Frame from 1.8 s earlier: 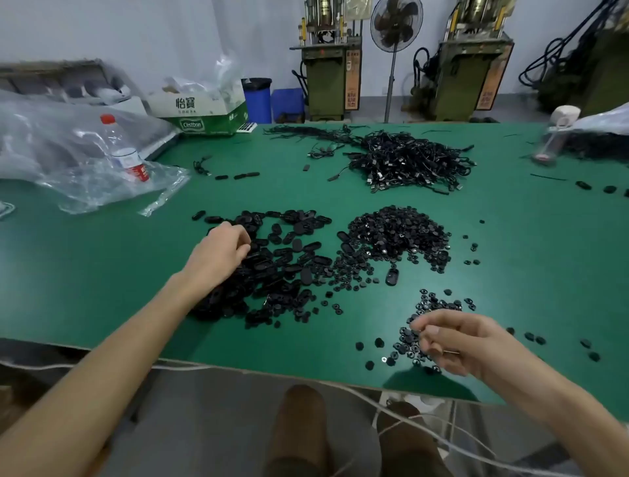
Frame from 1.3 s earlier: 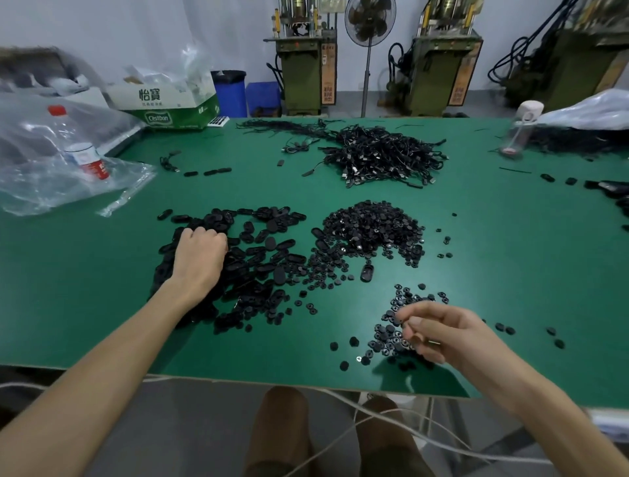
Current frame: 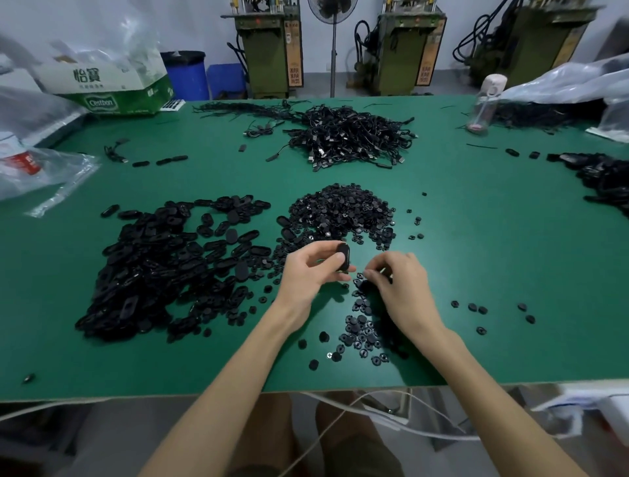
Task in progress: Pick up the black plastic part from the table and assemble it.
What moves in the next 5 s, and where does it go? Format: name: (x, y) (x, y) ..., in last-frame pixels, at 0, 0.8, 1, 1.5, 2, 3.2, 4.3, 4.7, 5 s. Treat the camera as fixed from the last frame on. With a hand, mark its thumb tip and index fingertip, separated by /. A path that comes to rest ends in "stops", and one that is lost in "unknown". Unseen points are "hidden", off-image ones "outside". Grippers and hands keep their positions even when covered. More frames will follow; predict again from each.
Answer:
black oval plastic part: (343, 257) (360, 264) (362, 266) (364, 262) (361, 261) (361, 265) stops
left hand: (342, 256)/(344, 246) (355, 271)/(357, 257) (358, 272)/(359, 260) (360, 269)/(359, 259) (357, 267)/(356, 258) (357, 273)/(358, 261) stops
right hand: (366, 271)/(368, 274) (372, 271)/(373, 259) (370, 270)/(369, 259) (377, 263)/(375, 255) (379, 259)/(376, 250) (367, 267)/(367, 267) (365, 270)/(366, 261) stops

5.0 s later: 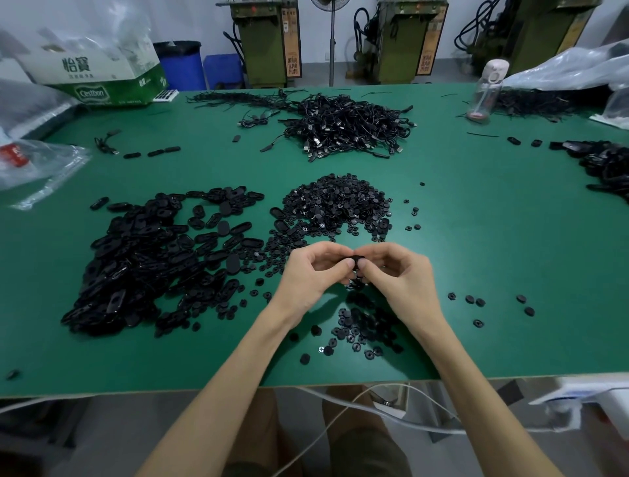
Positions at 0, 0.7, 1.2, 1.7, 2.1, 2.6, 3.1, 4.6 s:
black oval plastic part: (356, 261) (352, 261) (343, 263) (353, 257) (349, 255) (350, 255) (353, 258) (345, 265)

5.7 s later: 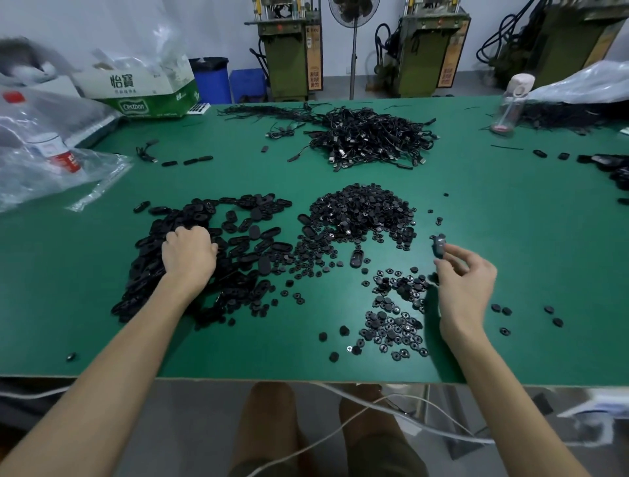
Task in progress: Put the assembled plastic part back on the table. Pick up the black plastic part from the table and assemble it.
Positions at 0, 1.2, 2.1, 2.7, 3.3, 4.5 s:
black oval plastic part: (438, 246) (425, 239) stops
black oval plastic part: hidden (368, 259) (372, 258) (374, 258) (379, 262) (380, 266)
left hand: (211, 245)/(198, 254) (364, 266)/(369, 254) (367, 263)/(366, 259) (366, 262)/(366, 257) (374, 270)/(372, 263) (375, 275)/(378, 267)
right hand: (440, 261)/(440, 245) (390, 270)/(385, 266) (392, 265)/(383, 262) (390, 264)/(384, 256) (385, 274)/(385, 259) (385, 270)/(394, 256)

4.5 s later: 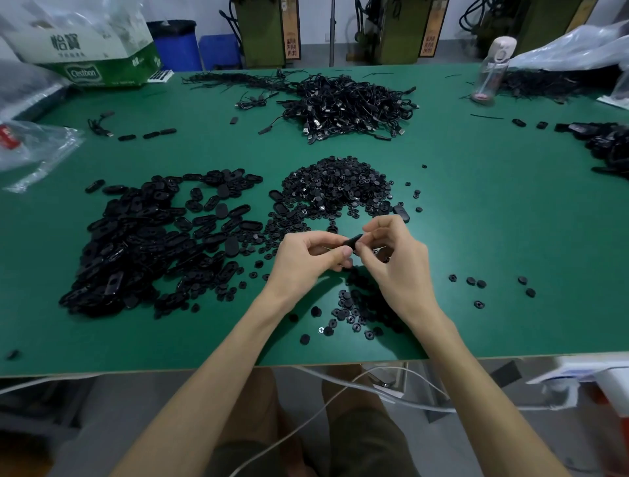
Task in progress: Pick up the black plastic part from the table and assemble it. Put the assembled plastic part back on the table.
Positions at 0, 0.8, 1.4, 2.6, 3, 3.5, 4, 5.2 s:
black oval plastic part: (353, 242) (351, 243) (353, 244) (351, 244) (397, 217) (431, 226) stops
left hand: (349, 251)/(351, 243) (346, 251)/(346, 250) (346, 252)/(349, 248) (343, 252)/(347, 247) (294, 226)/(304, 217) (232, 258)/(227, 248) (242, 249)/(233, 243) (219, 242)/(221, 231)
right hand: (359, 246)/(368, 231) (357, 246)/(361, 241) (354, 250)/(361, 246) (356, 250)/(355, 241) (401, 227)/(401, 209) (364, 241)/(367, 229) (344, 252)/(348, 249) (363, 242)/(359, 239)

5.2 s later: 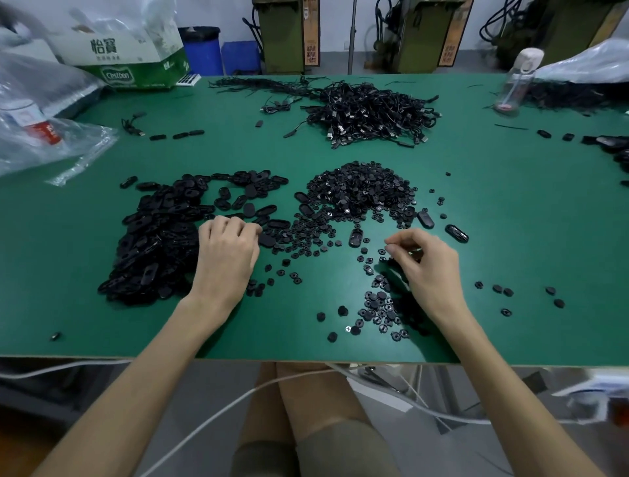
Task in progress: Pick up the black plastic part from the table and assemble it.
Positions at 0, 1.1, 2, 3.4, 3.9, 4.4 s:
left hand: (248, 239)/(250, 229) (220, 226)/(224, 219) (233, 232)/(230, 228) (374, 240)/(380, 226) (375, 237)/(373, 232) (376, 242)/(378, 226)

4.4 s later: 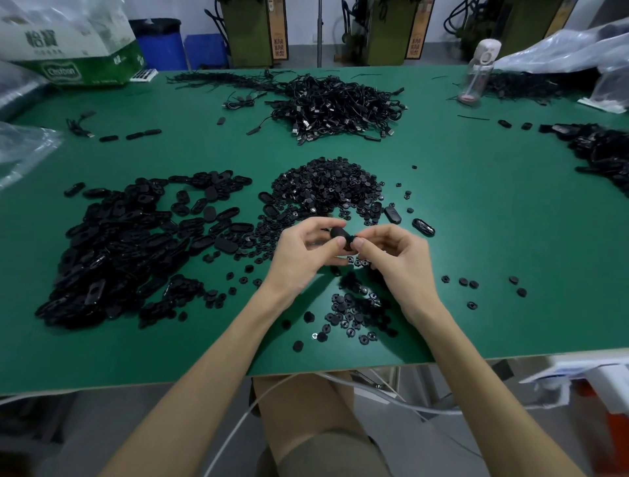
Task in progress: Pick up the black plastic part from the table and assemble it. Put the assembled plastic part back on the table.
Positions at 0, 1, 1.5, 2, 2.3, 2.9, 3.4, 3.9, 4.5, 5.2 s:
black oval plastic part: (343, 237) (352, 240) (353, 240) (344, 238) (345, 240) (342, 245) (342, 243) (385, 222) (432, 212) (432, 212)
left hand: (341, 242)/(343, 225) (343, 243)/(347, 242) (342, 242)/(348, 246) (346, 241)/(345, 242) (345, 244)/(350, 239) (344, 251)/(347, 247) (343, 248)/(345, 245) (289, 218)/(300, 207) (167, 233)/(157, 231) (181, 217)/(178, 212)
right hand: (355, 242)/(357, 239) (354, 245)/(361, 243) (353, 243)/(362, 244) (357, 241)/(356, 241) (358, 241)/(357, 241) (353, 248)/(352, 246) (355, 244)/(354, 240) (397, 229)/(393, 212) (391, 237)/(402, 211) (387, 239)/(386, 220)

